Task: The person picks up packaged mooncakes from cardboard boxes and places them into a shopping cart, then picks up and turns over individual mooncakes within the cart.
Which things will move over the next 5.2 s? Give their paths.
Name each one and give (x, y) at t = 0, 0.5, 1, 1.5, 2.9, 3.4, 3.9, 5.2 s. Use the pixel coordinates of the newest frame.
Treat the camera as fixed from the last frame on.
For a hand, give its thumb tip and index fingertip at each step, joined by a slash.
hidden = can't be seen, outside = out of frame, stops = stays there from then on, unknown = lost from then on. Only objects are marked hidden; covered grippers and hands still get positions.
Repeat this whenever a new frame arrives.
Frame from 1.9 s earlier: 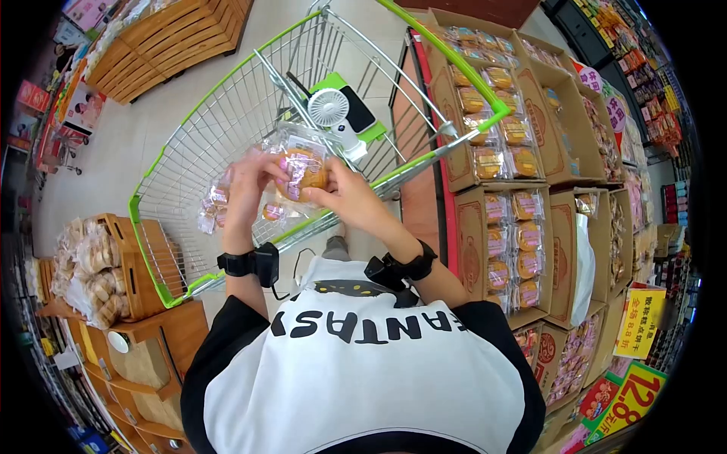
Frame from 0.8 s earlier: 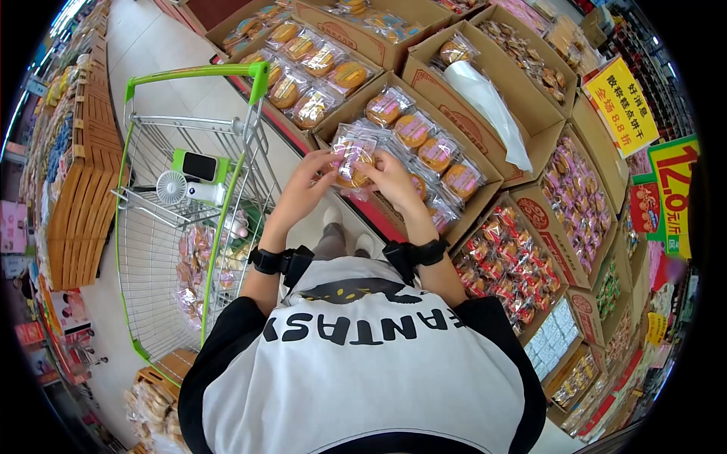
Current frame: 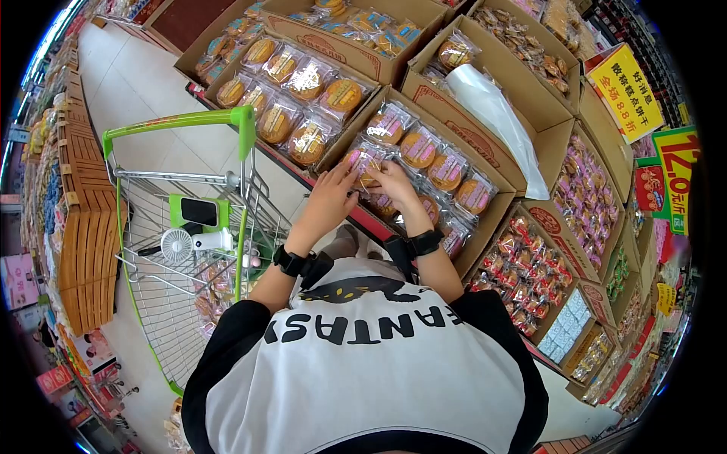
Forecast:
left hand: (355, 192)/(356, 168) (357, 194)/(357, 168) (360, 194)/(357, 178) (349, 191)/(354, 181) (181, 338)/(178, 330) (191, 336)/(193, 329) (222, 314)/(228, 311) (244, 299)/(248, 298)
right hand: (368, 163)/(367, 163) (361, 164)/(361, 165) (369, 182)/(364, 166) (373, 201)/(363, 179) (231, 326)/(219, 321) (198, 334)/(194, 330) (208, 322)/(210, 315) (208, 308)/(212, 304)

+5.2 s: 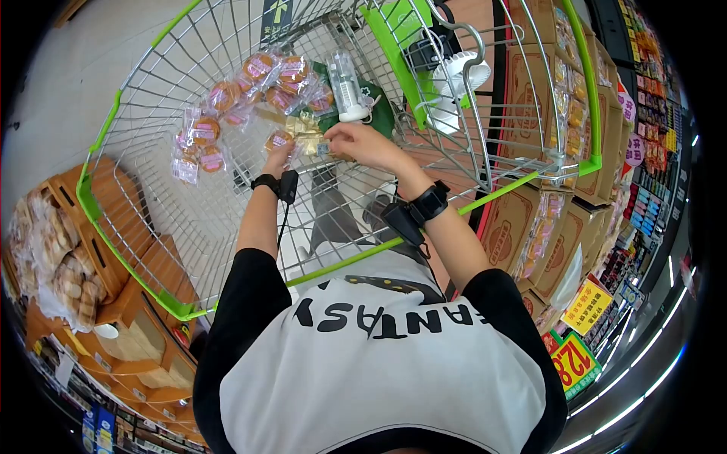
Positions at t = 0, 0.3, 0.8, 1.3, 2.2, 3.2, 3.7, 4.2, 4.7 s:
round mooncake in clear wrapper with pink label: (278, 143) (269, 137) (299, 125) (511, 227) (554, 255) (554, 254) (541, 245) (536, 237) (535, 236)
left hand: (294, 141)/(294, 142) (278, 136)/(279, 135) (291, 155)/(305, 144) (501, 256)/(510, 245) (557, 269)/(574, 249) (571, 247)/(574, 238) (567, 237)/(579, 223) (539, 248)/(543, 247) (528, 249)/(535, 248)
right hand: (331, 143)/(328, 139) (325, 141)/(321, 133) (386, 181)/(377, 170) (529, 243)/(515, 228) (559, 256)/(559, 243) (544, 275)/(545, 261) (541, 255)/(539, 246) (528, 238)/(524, 233) (532, 250)/(532, 244)

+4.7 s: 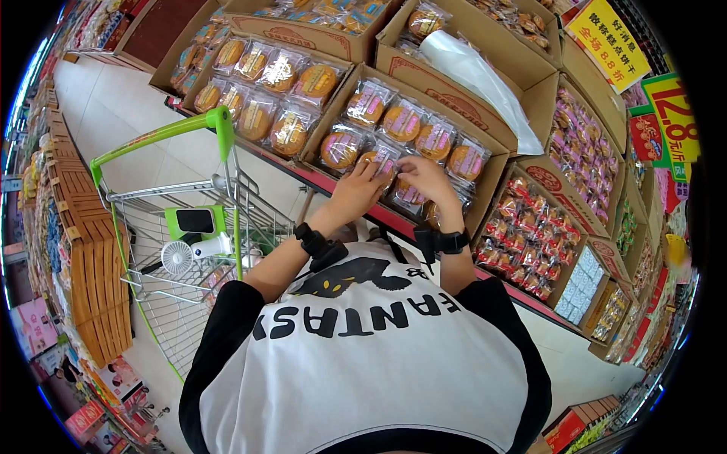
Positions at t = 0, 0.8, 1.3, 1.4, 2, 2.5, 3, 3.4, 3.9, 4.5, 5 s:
round mooncake in clear wrapper with pink label: hidden hidden hidden hidden hidden hidden hidden (224, 290) (221, 285) (213, 310) (192, 342)
left hand: (380, 191)/(389, 173) (348, 192)/(354, 180) (255, 265)/(255, 250) (220, 294)/(218, 280) (182, 349)/(179, 339) (181, 337)/(182, 330) (211, 296)/(216, 294) (218, 277)/(219, 273) (211, 277)/(213, 272) (210, 317)/(216, 312) (187, 359)/(194, 354)
right hand: (399, 173)/(401, 162) (377, 181)/(368, 169) (318, 207)/(305, 201) (308, 216)/(297, 210) (218, 329)/(215, 326) (181, 322)/(184, 320) (202, 299)/(206, 299) (207, 291)/(208, 293) (210, 289)/(212, 292) (207, 306)/(209, 296) (196, 337)/(189, 321)

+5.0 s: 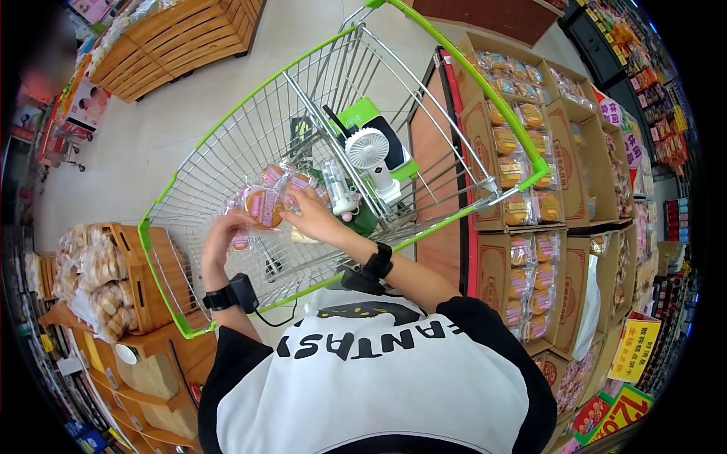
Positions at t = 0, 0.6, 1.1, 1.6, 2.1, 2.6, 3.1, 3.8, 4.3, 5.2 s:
round mooncake in clear wrapper with pink label: (262, 208) (341, 263) (461, 276) (518, 327) (543, 323) (525, 316) (518, 313) stops
left hand: (238, 215)/(252, 220) (294, 254)/(309, 262) (446, 280)/(456, 231) (529, 325)/(549, 298) (558, 314)/(570, 307) (512, 323)/(525, 326) (508, 319)/(515, 324) (509, 320)/(516, 325) (527, 309)/(535, 308) (349, 240)/(361, 230)
right hand: (283, 215)/(289, 192) (381, 271)/(366, 239) (493, 279)/(486, 257) (523, 342)/(522, 320) (543, 323)/(544, 315) (526, 318)/(529, 314) (521, 326)/(520, 327) (523, 320)/(524, 316) (535, 313)/(536, 304) (385, 281)/(381, 275)

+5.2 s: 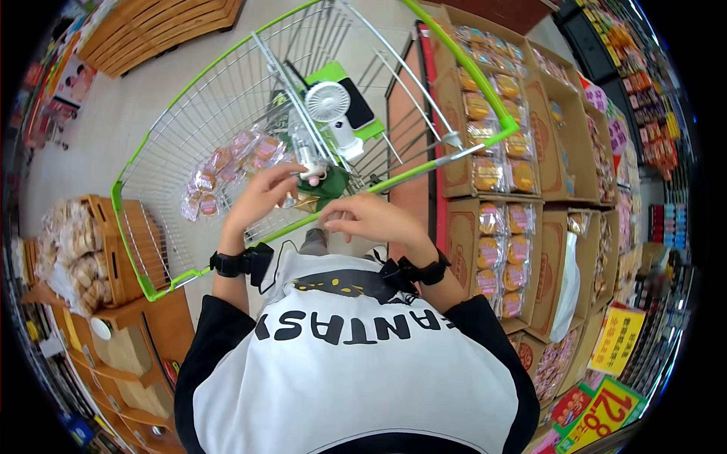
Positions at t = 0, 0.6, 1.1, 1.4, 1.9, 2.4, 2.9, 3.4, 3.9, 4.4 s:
round mooncake in clear wrapper with pink label: hidden hidden hidden (235, 162) (240, 159) (228, 144) (216, 131) (222, 170) (370, 207) (520, 257)
left hand: (296, 181)/(309, 173) (226, 157)/(234, 156) (241, 153)/(247, 155) (240, 150)/(245, 151) (245, 149)/(250, 149) (233, 145)/(242, 136) (198, 151)/(207, 142) (183, 145)/(206, 135) (348, 195)/(364, 148) (490, 243)/(493, 205)
right hand: (331, 225)/(328, 220) (237, 159)/(234, 162) (252, 147)/(248, 151) (258, 153)/(258, 156) (262, 156)/(260, 160) (263, 141)/(265, 150) (234, 132)/(236, 127) (239, 168)/(228, 143) (420, 203)/(383, 168) (516, 283)/(526, 240)

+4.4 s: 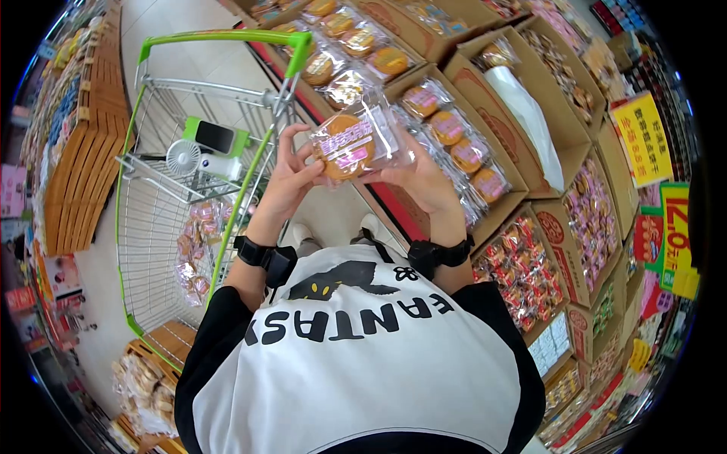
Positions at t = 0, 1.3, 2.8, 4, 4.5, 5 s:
round mooncake in clear wrapper with pink label: (346, 144) (469, 219) (454, 219) hidden hidden hidden
left hand: (320, 158)/(306, 121) (446, 219)/(448, 206) (349, 128)/(356, 120) (126, 269)/(128, 261) (145, 253)/(148, 245) (160, 242)/(165, 238)
right hand: (382, 172)/(378, 117) (478, 222)/(485, 214) (421, 180)/(420, 168) (229, 136)/(225, 125) (204, 143)/(211, 137) (165, 260)/(172, 260)

